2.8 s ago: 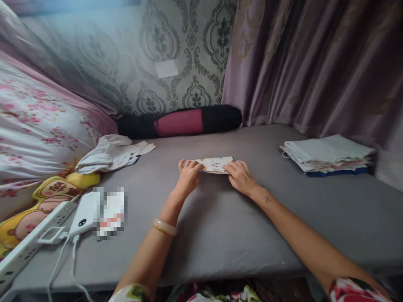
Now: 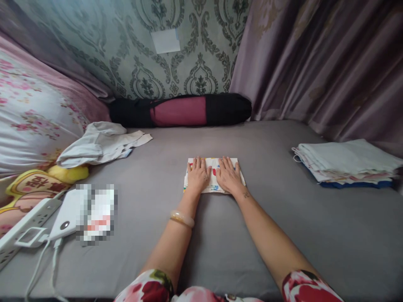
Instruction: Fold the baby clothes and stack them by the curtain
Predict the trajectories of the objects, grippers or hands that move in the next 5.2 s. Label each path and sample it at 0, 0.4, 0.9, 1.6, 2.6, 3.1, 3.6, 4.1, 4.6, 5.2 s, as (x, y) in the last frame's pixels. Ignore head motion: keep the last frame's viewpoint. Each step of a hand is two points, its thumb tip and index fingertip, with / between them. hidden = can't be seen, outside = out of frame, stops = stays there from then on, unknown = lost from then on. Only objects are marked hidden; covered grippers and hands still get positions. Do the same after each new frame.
left hand: (210, 167)/(204, 159) (207, 167)/(200, 159) (206, 168)/(199, 160) (200, 167)/(194, 160) (203, 166)/(197, 159) (210, 170)/(203, 161) (213, 170)/(209, 162) (200, 160)/(203, 158) (172, 156)/(178, 156) (169, 158)/(174, 157)

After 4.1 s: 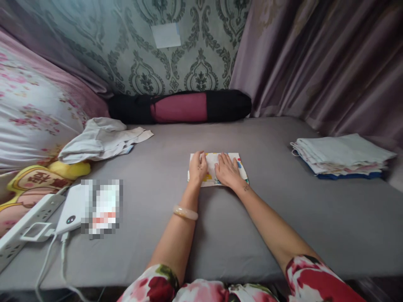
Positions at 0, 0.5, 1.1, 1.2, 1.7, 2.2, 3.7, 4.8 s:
left hand: (203, 155)/(205, 153) (175, 151)/(180, 151) (172, 153)/(177, 152) (172, 153)/(176, 152) (170, 153)/(174, 152) (175, 152)/(179, 152) (206, 160)/(208, 157) (211, 165)/(207, 157)

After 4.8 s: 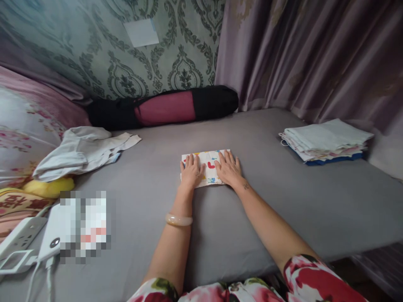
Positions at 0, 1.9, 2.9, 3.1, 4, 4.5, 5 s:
folded baby garment with colorful print: (210, 169) (210, 168) (253, 152) (281, 143) (348, 123) (340, 131) (337, 136)
left hand: (203, 165)/(199, 157) (184, 164)/(182, 167) (224, 145)/(220, 149) (250, 137)/(246, 141) (311, 129)/(307, 131) (300, 135)/(298, 139) (221, 153)/(216, 151)
right hand: (216, 162)/(220, 153) (231, 154)/(232, 162) (270, 141)/(270, 141) (300, 131)/(300, 131) (364, 119)/(365, 113) (352, 128)/(352, 126) (346, 129)/(347, 127)

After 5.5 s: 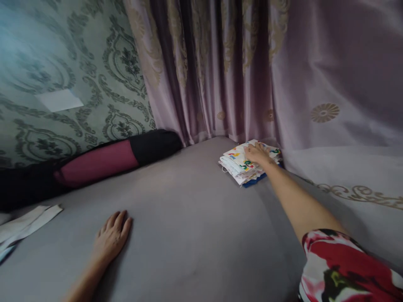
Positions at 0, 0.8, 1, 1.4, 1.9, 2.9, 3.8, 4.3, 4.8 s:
white long-sleeved baby shirt: (25, 223) (25, 223) (25, 223) (25, 223) (25, 223) outside (82, 227) (112, 221) (150, 212)
left hand: (128, 221)/(125, 213) (129, 220)/(126, 212) (128, 219)/(127, 212) (94, 220)/(100, 214) outside outside (100, 205)/(104, 206) (108, 212)/(112, 204) (116, 218)/(119, 213)
right hand: (245, 147)/(248, 146) (187, 188)/(191, 181) (157, 215)/(163, 202) (134, 236)/(141, 218) (134, 235)/(142, 217) (136, 234)/(142, 217) (135, 219)/(138, 206) (148, 197)/(150, 197) (149, 196)/(149, 195)

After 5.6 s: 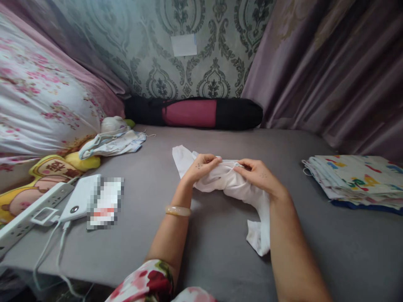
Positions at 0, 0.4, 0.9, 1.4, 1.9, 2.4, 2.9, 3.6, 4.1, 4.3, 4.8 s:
white long-sleeved baby shirt: (228, 179) (231, 174) (233, 173) (229, 164) (217, 171) (232, 152) (229, 145) (231, 157) (226, 148) (248, 152) (233, 146)
left hand: (222, 159)/(221, 167) (209, 161)/(209, 161) (210, 161)/(208, 162) (198, 142)/(198, 142) (185, 124)/(180, 125) (183, 92)/(181, 97) (199, 92)/(195, 95) (198, 96)/(194, 102) (201, 96)/(197, 98) (202, 91)/(202, 92) (202, 84)/(198, 88)
right hand: (235, 167)/(231, 168) (244, 163)/(243, 164) (246, 161)/(245, 161) (259, 156)/(256, 146) (284, 134)/(280, 137) (314, 104)/(291, 111) (316, 100)/(294, 111) (323, 97)/(292, 110) (319, 100)/(294, 108) (317, 98)/(291, 108) (328, 85)/(305, 97)

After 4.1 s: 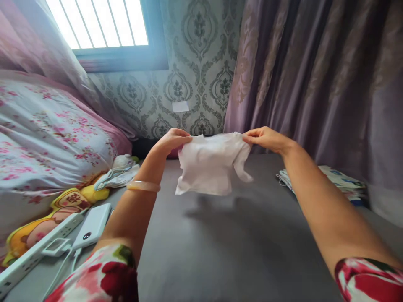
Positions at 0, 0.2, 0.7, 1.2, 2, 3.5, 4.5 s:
white long-sleeved baby shirt: (211, 164) (223, 165) (215, 162) (220, 164) (219, 184) (213, 211) (211, 203)
left hand: (196, 139)/(193, 140) (196, 137)/(195, 137) (195, 134)/(193, 135) (196, 132)/(194, 134) (176, 140)/(178, 134) (197, 174)/(197, 176) (221, 198)/(223, 194)
right hand: (243, 138)/(241, 141) (244, 137)/(240, 141) (247, 132)/(245, 136) (244, 128)/(244, 134) (261, 136)/(256, 137) (224, 175)/(225, 176) (247, 180)/(247, 186)

